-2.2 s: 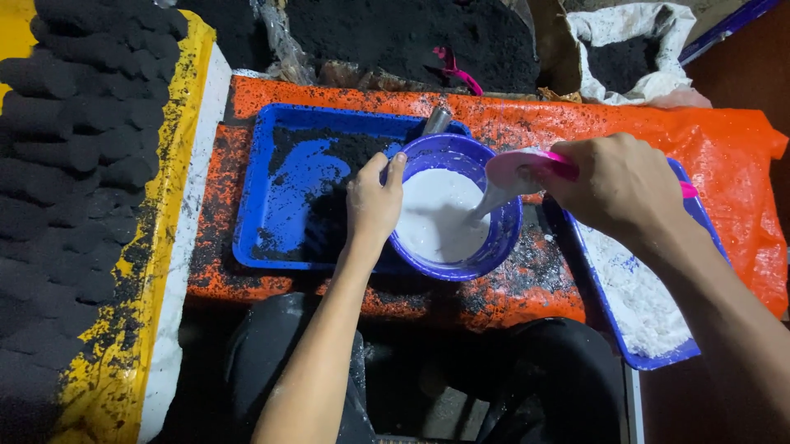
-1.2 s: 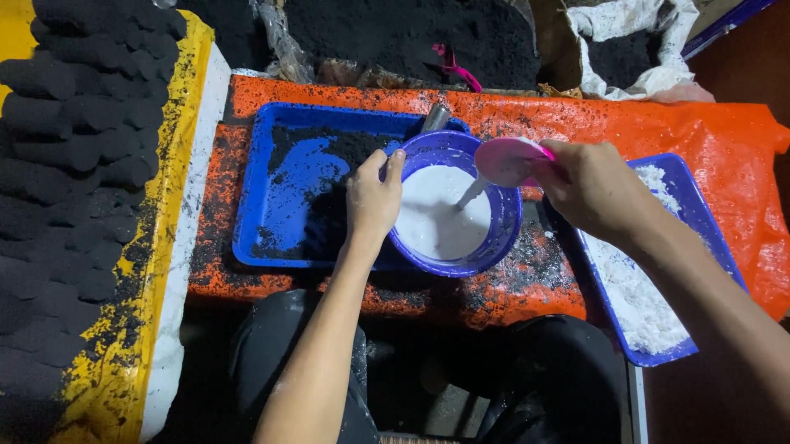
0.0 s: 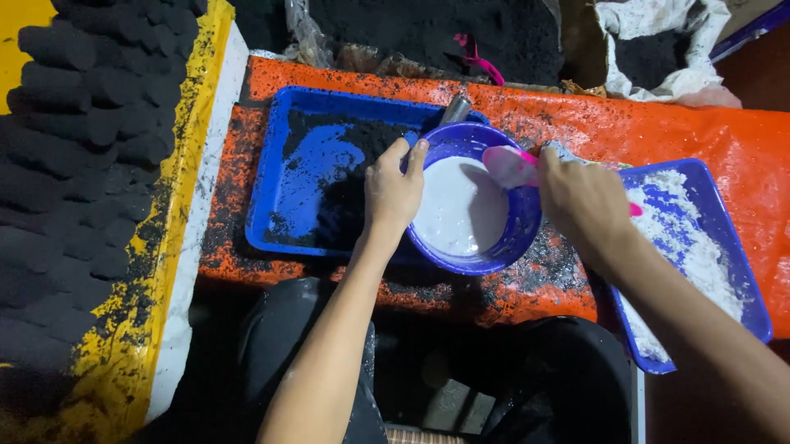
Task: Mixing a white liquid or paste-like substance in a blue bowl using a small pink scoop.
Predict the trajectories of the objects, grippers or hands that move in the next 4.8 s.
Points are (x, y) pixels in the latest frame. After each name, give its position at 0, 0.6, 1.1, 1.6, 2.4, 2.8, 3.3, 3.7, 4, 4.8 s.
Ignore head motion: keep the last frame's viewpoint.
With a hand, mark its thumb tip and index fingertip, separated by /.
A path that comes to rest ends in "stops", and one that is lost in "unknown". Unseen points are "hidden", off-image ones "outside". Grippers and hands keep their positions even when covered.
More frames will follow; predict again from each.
round blue bowl: (472, 199) (468, 199) (470, 199) (473, 200) (482, 210) (479, 208) (480, 208) (485, 216) (487, 210) (488, 210)
small pink scoop: (526, 169) (498, 180) (479, 190) (459, 205) (520, 182) (500, 179) (474, 187) (465, 214) (490, 225) (514, 191)
left hand: (423, 145)/(419, 161) (415, 152)/(415, 167) (418, 152)/(413, 172) (417, 153)/(412, 166) (438, 155)/(429, 183) (438, 153)/(427, 179) (433, 149)/(427, 177) (442, 152)/(436, 164) (443, 150)/(438, 165) (441, 148)/(435, 177)
right hand: (546, 183)/(549, 173) (511, 205)/(521, 207) (489, 199)/(497, 209) (466, 214)/(469, 222) (535, 200)/(545, 200) (495, 194)/(503, 202) (479, 196)/(486, 206) (476, 228)/(481, 234) (526, 232)/(510, 220) (537, 194)/(540, 200)

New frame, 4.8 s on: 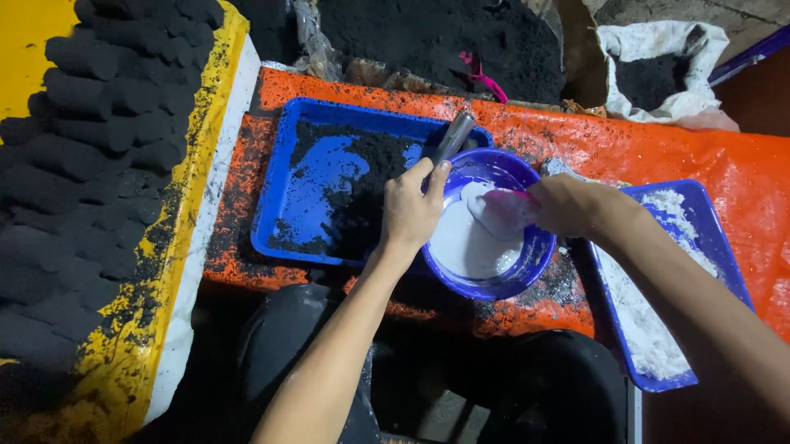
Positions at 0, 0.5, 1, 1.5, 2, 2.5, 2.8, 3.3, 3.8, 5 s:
round blue bowl: (488, 224) (482, 233) (480, 234) (483, 219) (472, 205) (477, 205) (474, 209) (469, 216) (473, 219) (485, 219)
small pink scoop: (513, 206) (501, 232) (484, 246) (471, 239) (518, 185) (503, 188) (476, 200) (448, 242) (499, 191) (469, 245)
left hand: (444, 164)/(438, 190) (445, 167)/(434, 192) (439, 170)/(432, 195) (433, 164)/(428, 185) (425, 158)/(423, 175) (433, 162)/(427, 175) (429, 162)/(420, 181) (422, 167)/(412, 186) (431, 170)/(424, 186) (439, 165)/(427, 192)
right hand: (536, 209)/(539, 215) (508, 236)/(516, 240) (487, 261)/(503, 273) (477, 252)/(484, 263) (535, 206)/(539, 198) (506, 201)/(505, 210) (481, 217)/(481, 224) (472, 252)/(466, 247) (516, 215)/(520, 209) (484, 265)/(475, 261)

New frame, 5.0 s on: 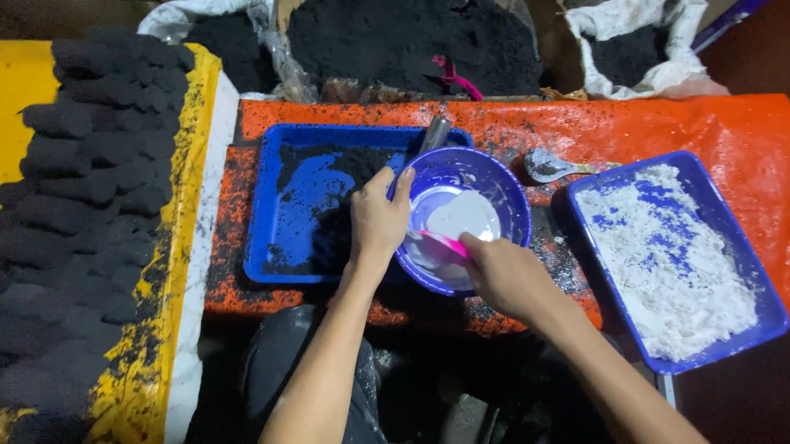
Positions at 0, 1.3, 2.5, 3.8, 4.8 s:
round blue bowl: (460, 221) (450, 225) (449, 211) (435, 217) (431, 222)
small pink scoop: (451, 248) (480, 230) (455, 231) (425, 241) (467, 228)
left hand: (408, 173)/(401, 201) (404, 175)/(395, 198) (399, 171)/(392, 194) (389, 170)/(379, 196) (383, 178)/(378, 204)
right hand: (467, 266)/(460, 263) (499, 237)/(513, 249) (479, 239)/(471, 227) (455, 242)/(435, 230) (476, 237)/(483, 244)

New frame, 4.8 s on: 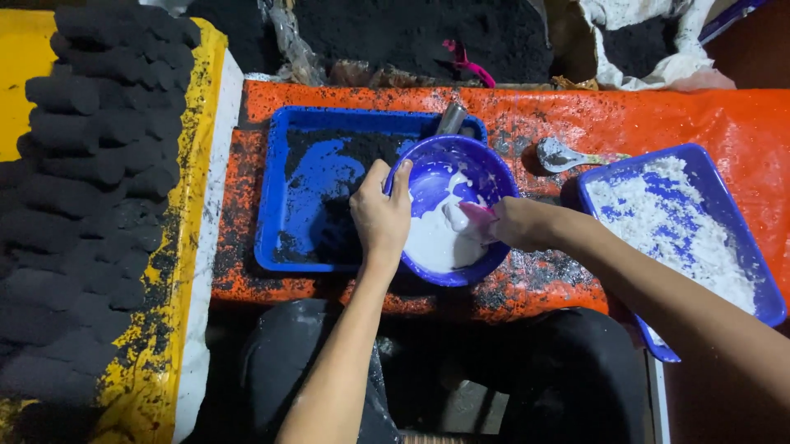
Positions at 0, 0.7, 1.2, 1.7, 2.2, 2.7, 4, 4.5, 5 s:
round blue bowl: (452, 210) (447, 207) (453, 190) (452, 191) (445, 195) (450, 196) (451, 205) stops
small pink scoop: (481, 217) (449, 227) (468, 210) (493, 163) (444, 175) (426, 213) (479, 214) (464, 224) (455, 222)
right hand: (492, 226)/(497, 233) (464, 264)/(465, 261) (484, 220)/(489, 225) (517, 172)/(517, 160) (454, 181)/(458, 190) (454, 220)/(442, 210) (491, 218)/(499, 232) (467, 234)/(476, 257) (464, 247)/(467, 254)

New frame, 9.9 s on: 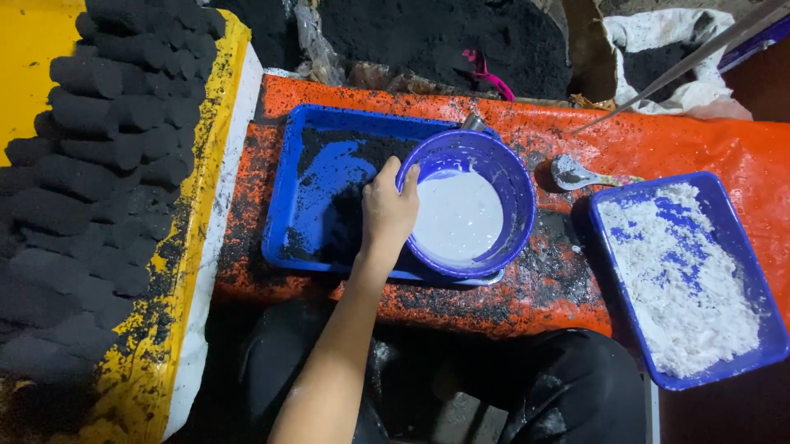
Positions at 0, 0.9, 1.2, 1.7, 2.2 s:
small pink scoop: hidden hidden (499, 202) (492, 199) (468, 221)

